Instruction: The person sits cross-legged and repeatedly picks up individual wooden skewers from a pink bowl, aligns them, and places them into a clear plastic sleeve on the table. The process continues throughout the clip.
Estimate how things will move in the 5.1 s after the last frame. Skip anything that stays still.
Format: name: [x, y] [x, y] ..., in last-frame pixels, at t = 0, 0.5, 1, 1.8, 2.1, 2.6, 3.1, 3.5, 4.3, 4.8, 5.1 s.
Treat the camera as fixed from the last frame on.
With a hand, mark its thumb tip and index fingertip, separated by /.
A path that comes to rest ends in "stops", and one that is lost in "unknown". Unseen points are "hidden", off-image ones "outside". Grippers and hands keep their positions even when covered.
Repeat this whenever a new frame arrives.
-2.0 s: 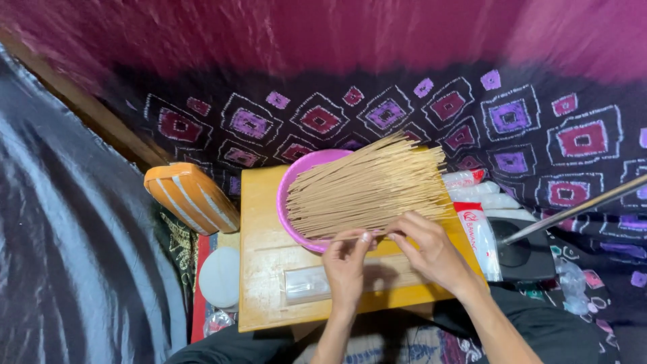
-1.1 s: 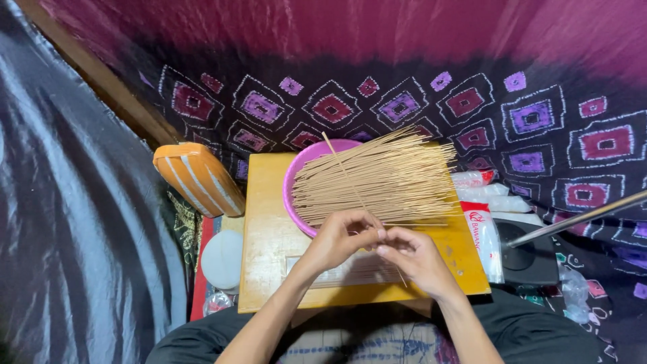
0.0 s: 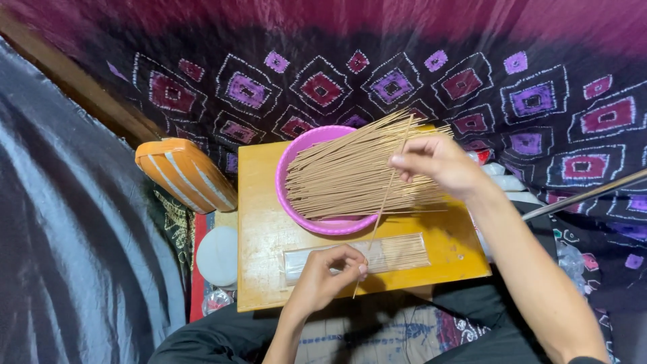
thin wooden skewer: [383, 207] [388, 188] [387, 199] [383, 229] [395, 222] [395, 218] [351, 201] [354, 193] [353, 189] [354, 204] [353, 192]
left hand: [368, 266]/[365, 272] [358, 254]/[360, 252] [343, 253]/[346, 254] [337, 253]/[340, 252] [347, 247]/[349, 244] [344, 256]/[348, 251] [367, 233]/[371, 229] [375, 221]/[370, 219] [382, 229]/[377, 230] [296, 135]/[297, 134] [364, 220]/[359, 201]
right hand: [393, 164]/[391, 168] [361, 231]/[359, 234] [434, 174]/[424, 161] [438, 200]/[431, 199] [402, 217]/[397, 212] [448, 189]/[445, 183] [371, 244]/[366, 229] [372, 252]/[368, 244] [377, 240]/[372, 235] [391, 253]/[386, 253] [386, 235]/[384, 226]

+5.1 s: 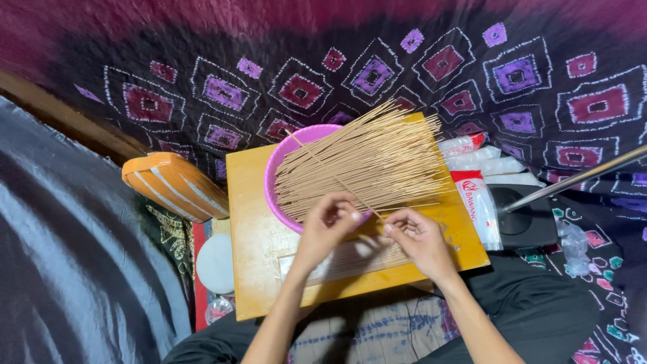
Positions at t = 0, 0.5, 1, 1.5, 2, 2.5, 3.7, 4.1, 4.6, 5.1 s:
thin wooden skewer: [349, 189] [348, 206] [345, 214] [341, 223] [329, 227] [343, 226] [336, 224] [300, 239] [344, 233] [432, 244]
left hand: [362, 216]/[355, 197] [328, 195]/[324, 190] [348, 227]/[341, 218] [318, 223]/[313, 219] [358, 241]/[348, 224] [312, 228]/[310, 225] [299, 225]/[297, 223] [363, 232]/[358, 226] [312, 236]/[307, 232] [357, 263]/[357, 261]
right hand: [386, 229]/[383, 220] [397, 236]/[393, 231] [388, 227]/[383, 223] [402, 227]/[394, 226] [378, 233]/[371, 231] [402, 227]/[394, 226] [399, 222]/[392, 222] [364, 234]/[359, 234] [407, 225]/[401, 226] [506, 247]/[502, 246]

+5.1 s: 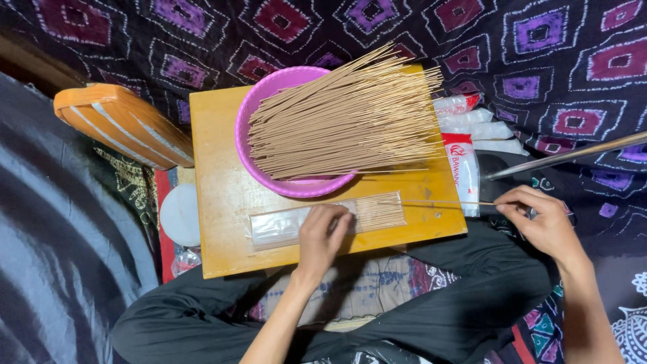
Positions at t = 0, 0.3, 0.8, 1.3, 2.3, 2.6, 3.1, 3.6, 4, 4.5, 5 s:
thin wooden skewer: [425, 201] [443, 202] [440, 202] [424, 205] [403, 204] [420, 204] [416, 199] [411, 198] [402, 200] [400, 199] [375, 201]
left hand: [350, 217]/[349, 216] [357, 215]/[353, 210] [356, 215]/[353, 210] [357, 215]/[355, 210] [342, 232]/[347, 210] [341, 233]/[346, 212] [340, 233]/[344, 211] [340, 234]/[344, 211] [341, 233]/[344, 211] stops
right hand: [499, 208]/[495, 207] [525, 212]/[523, 213] [520, 213]/[518, 215] [498, 210]/[494, 209] [464, 205]/[461, 203] [490, 202]/[485, 198] [487, 197]/[482, 192] [485, 194]/[476, 189] [477, 194]/[470, 189] [476, 193]/[467, 189] [449, 194]/[441, 193]

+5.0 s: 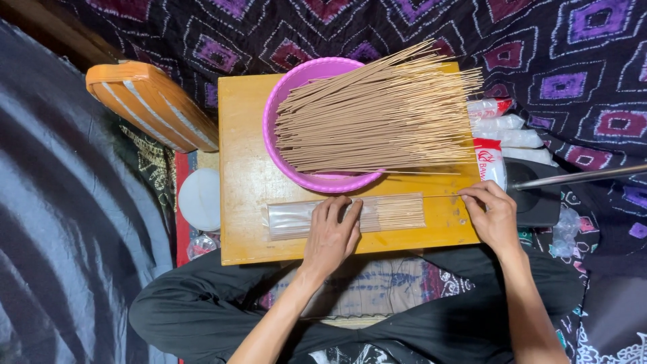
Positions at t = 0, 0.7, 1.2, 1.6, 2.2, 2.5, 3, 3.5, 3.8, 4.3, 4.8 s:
thin wooden skewer: [389, 197] [379, 198] [358, 198] [347, 198] hidden hidden hidden hidden hidden hidden hidden
right hand: [467, 196]/[459, 194] [458, 196]/[451, 194] [436, 195]/[429, 193] [425, 196]/[419, 193] [432, 196]/[425, 190] [431, 197]/[425, 192] [431, 203]/[422, 197] [429, 195]/[425, 182] [423, 194]/[429, 175] [402, 199]/[397, 195] [422, 187]/[418, 187]

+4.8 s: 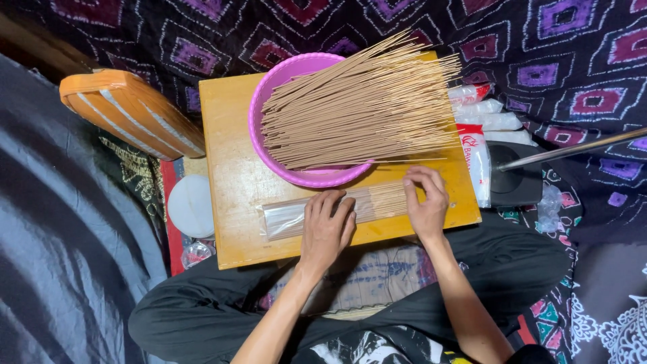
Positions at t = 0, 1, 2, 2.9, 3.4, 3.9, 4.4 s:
thin wooden skewer: hidden hidden hidden [371, 166] [351, 173] [314, 167] [319, 161]
clear plastic sleeve of skewers: [341, 210] [348, 215] [350, 220] stops
left hand: [353, 213]/[353, 202] [337, 244]/[324, 208] [353, 240]/[345, 209] [366, 213]/[354, 217] [358, 202]/[357, 184] [360, 175]/[358, 168] [348, 166]/[344, 159]
right hand: [408, 179]/[405, 179] [365, 230]/[368, 196] [343, 235]/[347, 206] [393, 171]/[393, 168] [394, 177]/[390, 175] [365, 180]/[358, 178] [365, 174]/[358, 172]

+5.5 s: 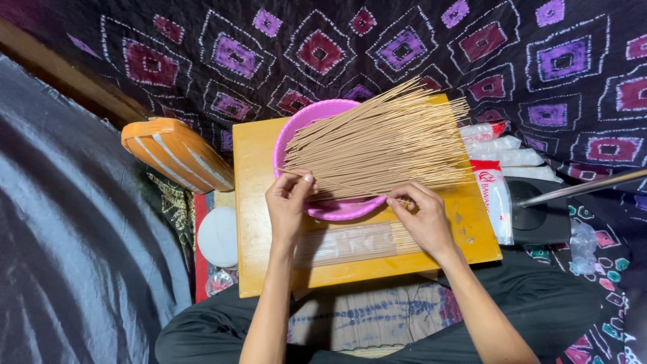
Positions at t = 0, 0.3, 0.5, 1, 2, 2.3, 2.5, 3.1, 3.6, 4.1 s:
thin wooden skewer: [349, 188] [344, 187] [329, 188] [351, 186] [345, 189] [353, 187] [353, 189] [357, 190] [347, 172] [358, 174]
left hand: [309, 176]/[308, 173] [356, 190]/[352, 184] [372, 197]/[367, 191] [321, 173]/[318, 167] [350, 188]/[346, 188] [368, 205]/[362, 200] [355, 186]/[349, 183] [323, 147]/[324, 147] [373, 210]/[369, 210] [366, 215]/[366, 207]
right hand: [390, 202]/[388, 199] [378, 202]/[375, 199] [374, 202]/[372, 200] [393, 201]/[391, 199] [375, 218]/[369, 215] [373, 217]/[366, 212] [373, 223]/[367, 219] [379, 228]/[377, 219] [374, 214]/[372, 202] [356, 206]/[353, 200]

